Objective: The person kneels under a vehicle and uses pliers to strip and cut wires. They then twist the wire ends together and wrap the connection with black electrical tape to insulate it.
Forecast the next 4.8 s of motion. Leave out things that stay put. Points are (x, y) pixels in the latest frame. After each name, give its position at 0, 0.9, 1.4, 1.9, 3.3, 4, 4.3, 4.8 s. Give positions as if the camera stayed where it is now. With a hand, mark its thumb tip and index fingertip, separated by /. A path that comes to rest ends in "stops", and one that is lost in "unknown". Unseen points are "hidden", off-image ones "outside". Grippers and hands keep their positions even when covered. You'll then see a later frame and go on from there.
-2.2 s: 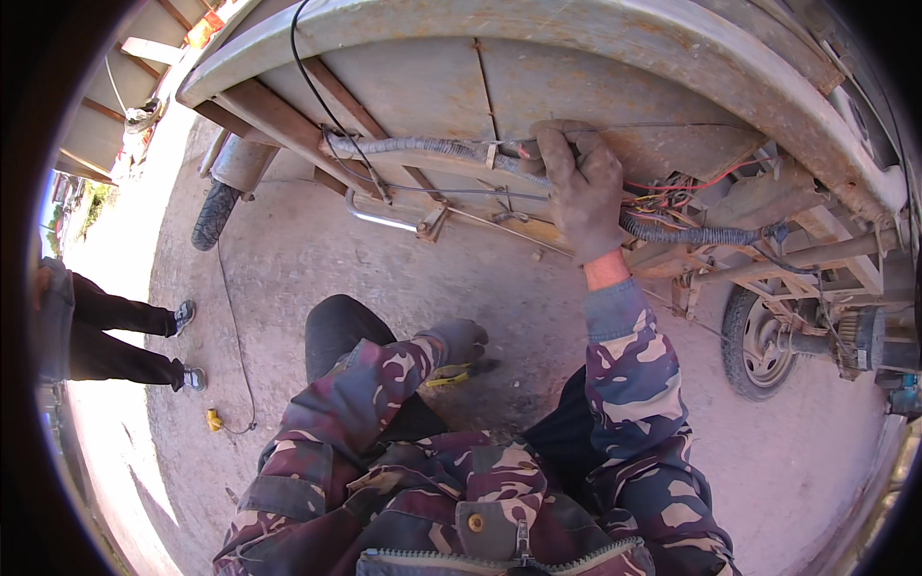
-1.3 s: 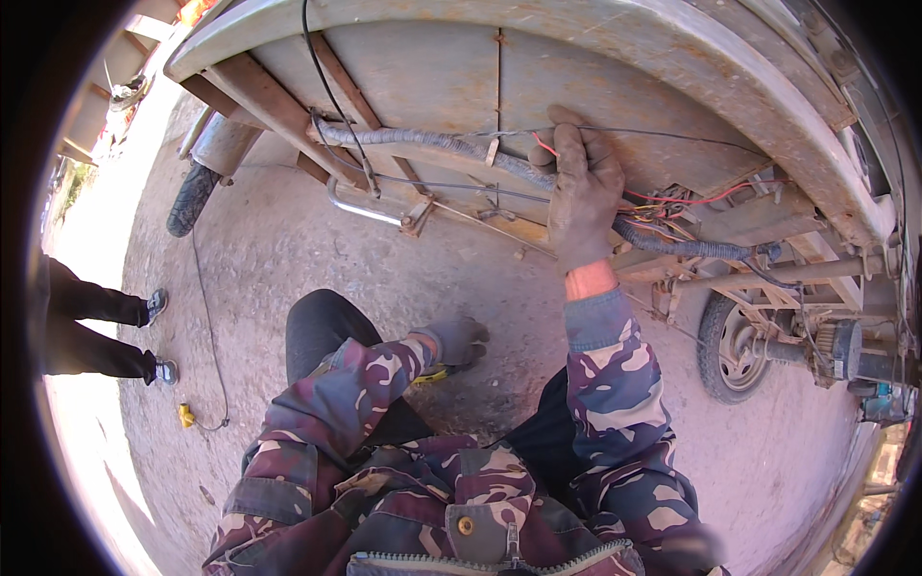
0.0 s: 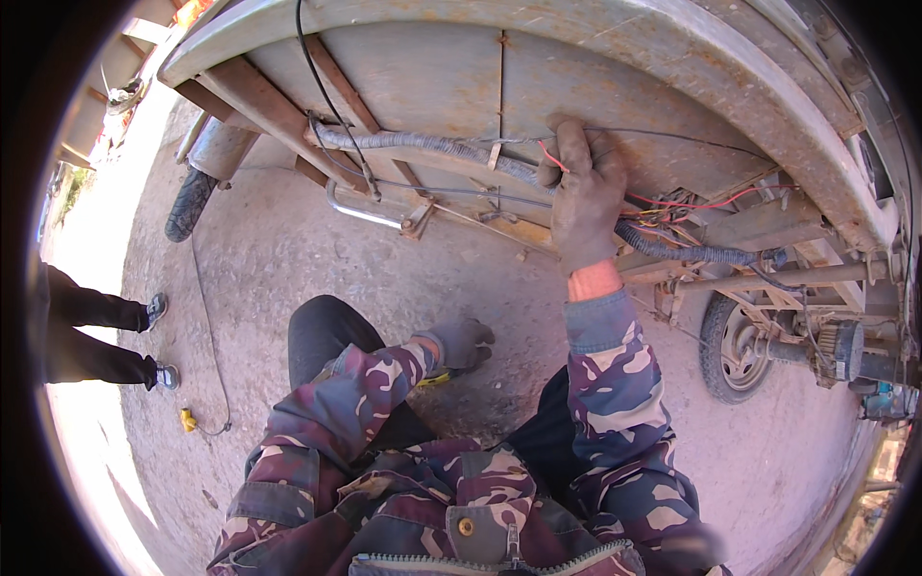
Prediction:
thin dark wire: (576, 130) (617, 140) stops
left hand: (486, 353)/(488, 338) (501, 335)/(495, 327) (513, 327)/(504, 327) (505, 338)/(502, 335) (422, 301)/(433, 282) (537, 410)/(554, 392) (522, 404)/(550, 392) (521, 391)/(551, 385)
right hand: (565, 124)/(549, 120) (664, 152)/(645, 137) (488, 421)/(470, 372) outside (432, 528)/(423, 533) (399, 523)/(393, 520) (402, 549)/(396, 548) outside

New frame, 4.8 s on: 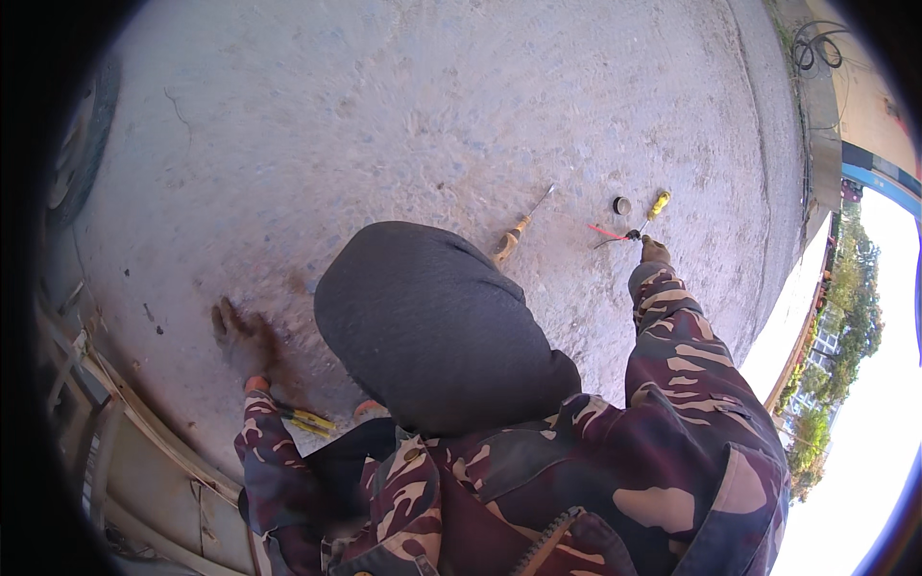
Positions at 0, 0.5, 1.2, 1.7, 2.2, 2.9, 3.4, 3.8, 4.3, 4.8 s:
black electrical tape roll: (621, 206) (621, 205) (548, 196) hidden hidden (455, 66) (89, 341) hidden (131, 447) (169, 484)
yellow utility knife: (658, 204) (661, 197) (559, 175) hidden hidden hidden hidden hidden hidden hidden
small black component with red lead: (632, 235) (602, 236) (551, 239) hidden hidden hidden hidden hidden hidden hidden
left hand: (252, 316)/(222, 297) (243, 323)/(214, 306) (245, 319)/(217, 304) (254, 318)/(224, 303) (263, 309)/(233, 295) (175, 305)/(180, 277) (135, 427)/(116, 394) (159, 432)/(155, 389) (150, 489)/(127, 488) (181, 526)/(166, 503)
right hand: (642, 235)/(648, 242) (630, 202)/(644, 205) (552, 231)/(553, 223) (497, 231)/(493, 214) (510, 198)/(510, 187) (458, 43)/(458, 58) (82, 334)/(100, 329) unknown

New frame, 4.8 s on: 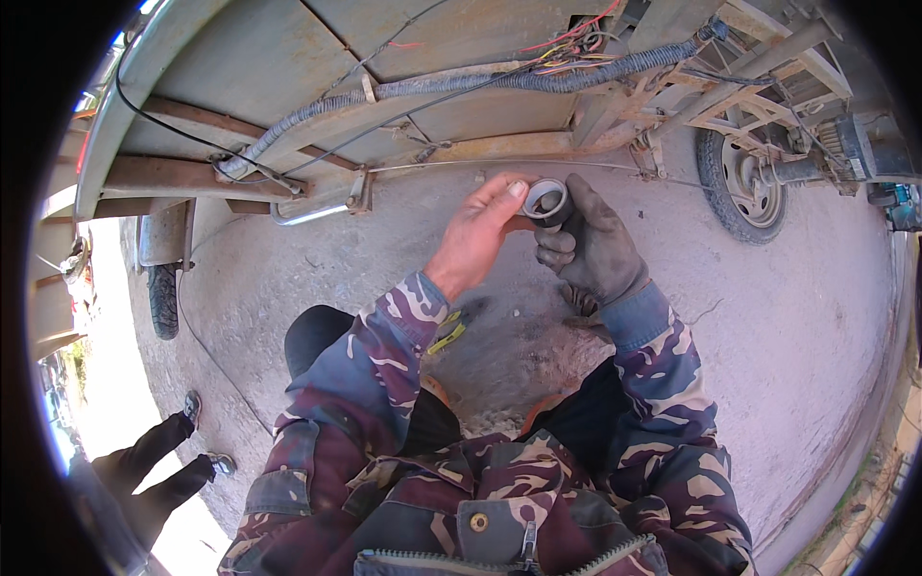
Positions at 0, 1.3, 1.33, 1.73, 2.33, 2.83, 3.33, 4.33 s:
black electrical tape roll: (546, 202) (576, 224) (576, 226) (576, 231) (566, 248) (563, 253) stops
left hand: (518, 183)/(541, 182) (550, 217)/(558, 203) (551, 220)/(559, 206) (556, 234)/(562, 222) (555, 240)/(553, 232) (551, 244)/(552, 237) (547, 252)/(551, 243) (553, 252)/(551, 248)
right hand: (582, 180)/(548, 188) (576, 245)/(577, 232) (576, 246)/(576, 234) (576, 252)/(575, 237) (567, 265)/(564, 248) (565, 271)/(561, 253) (569, 275)/(566, 256) (565, 277)/(562, 261)

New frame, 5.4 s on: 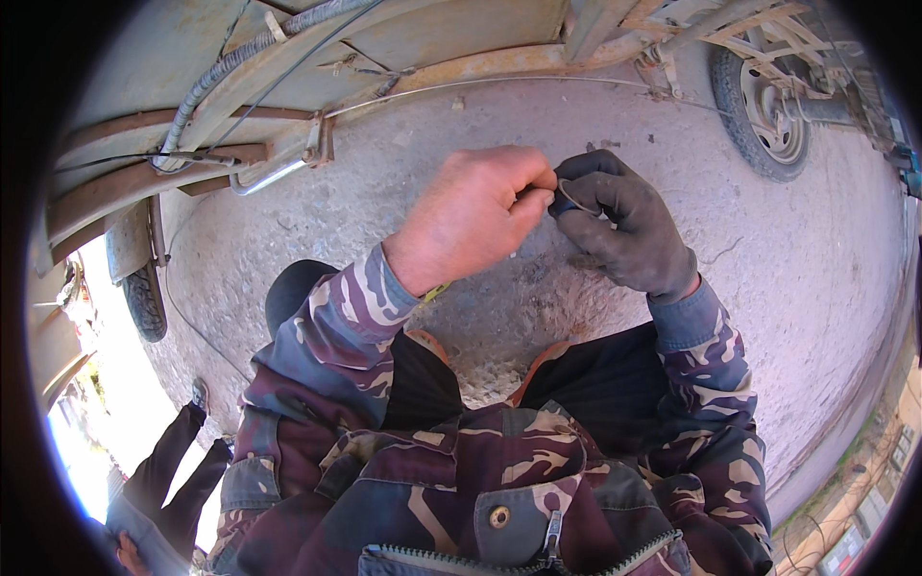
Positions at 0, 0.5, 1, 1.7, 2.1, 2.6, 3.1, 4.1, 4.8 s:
black electrical tape roll: (565, 200) (567, 197) (570, 185) (585, 193) (573, 198) (565, 198) (564, 189) (505, 190) (498, 163)
left hand: (542, 193)/(545, 185) (546, 183)/(546, 182) (544, 183)/(547, 172) (520, 153)/(516, 146) (546, 197)/(547, 186) (542, 178)/(531, 171) (532, 154)/(533, 164) (475, 127)/(474, 130) (437, 95)/(443, 111)
right hand: (563, 225)/(562, 204) (566, 215)/(563, 200) (565, 210)/(563, 184) (582, 216)/(571, 196) (573, 216)/(565, 202) (576, 219)/(560, 209) (590, 217)/(564, 210) (533, 178)/(484, 150) (499, 126)/(470, 128)

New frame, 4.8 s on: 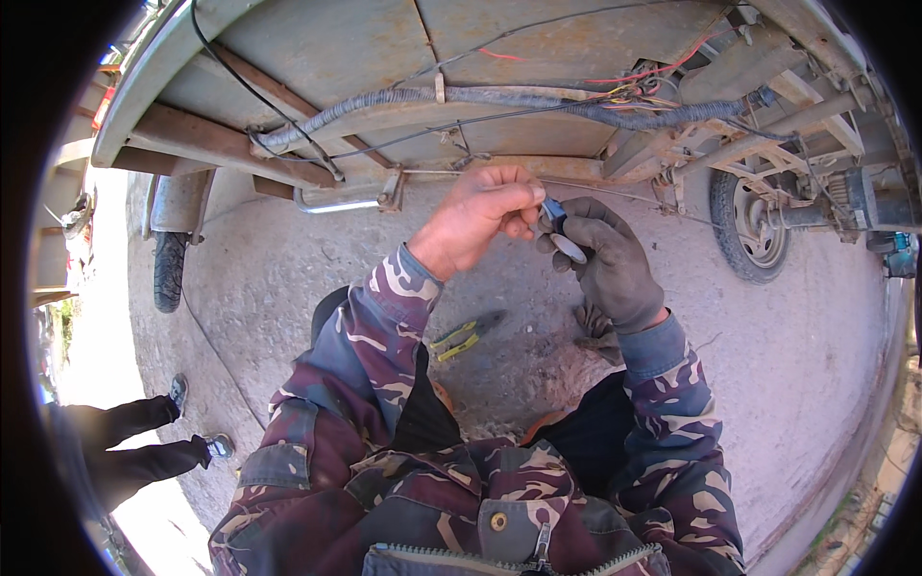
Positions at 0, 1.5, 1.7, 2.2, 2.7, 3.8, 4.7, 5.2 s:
black electrical tape roll: (568, 245) (567, 90) (547, 90) (548, 98) (551, 111) (545, 96) (533, 52) (552, 81)
thin dark wire: (510, 32) (537, 57) (528, 60) (531, 64) (530, 64) (537, 69) stops
left hand: (540, 189)/(538, 200) (518, 60)/(517, 62) (513, 61)/(517, 67) (516, 62)/(521, 63) (510, 75)/(516, 59) (520, 79)/(522, 69) (514, 77)/(510, 67) (518, 81)/(520, 67)
right hand: (575, 220)/(553, 217) (564, 67)/(558, 73) (549, 68)/(541, 70) (548, 70)/(536, 73) (546, 70)/(532, 78) (561, 52)/(545, 79) (550, 56)/(561, 63) (540, 94)/(536, 75)

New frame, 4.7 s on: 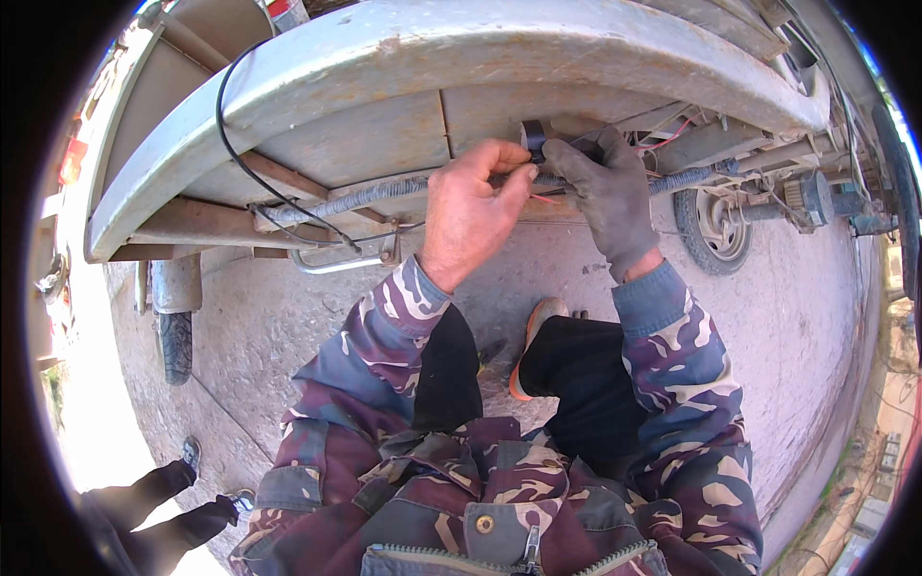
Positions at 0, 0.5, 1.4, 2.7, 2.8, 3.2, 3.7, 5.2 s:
black electrical tape roll: (534, 137) (551, 164) (553, 171) (542, 159) (552, 164) (554, 189) (559, 198) (552, 189)
left hand: (523, 168)/(517, 156) (527, 173)/(526, 156) (527, 159)/(527, 152) (533, 169)/(531, 153) (534, 169)/(533, 155) (534, 167)/(536, 159) stops
right hand: (552, 146)/(557, 143) (545, 182)/(534, 153) (556, 182)/(547, 162) (546, 176)/(542, 145) (541, 179)/(537, 149) (564, 179)/(544, 166) (573, 165)/(550, 183) (552, 182)/(542, 168)

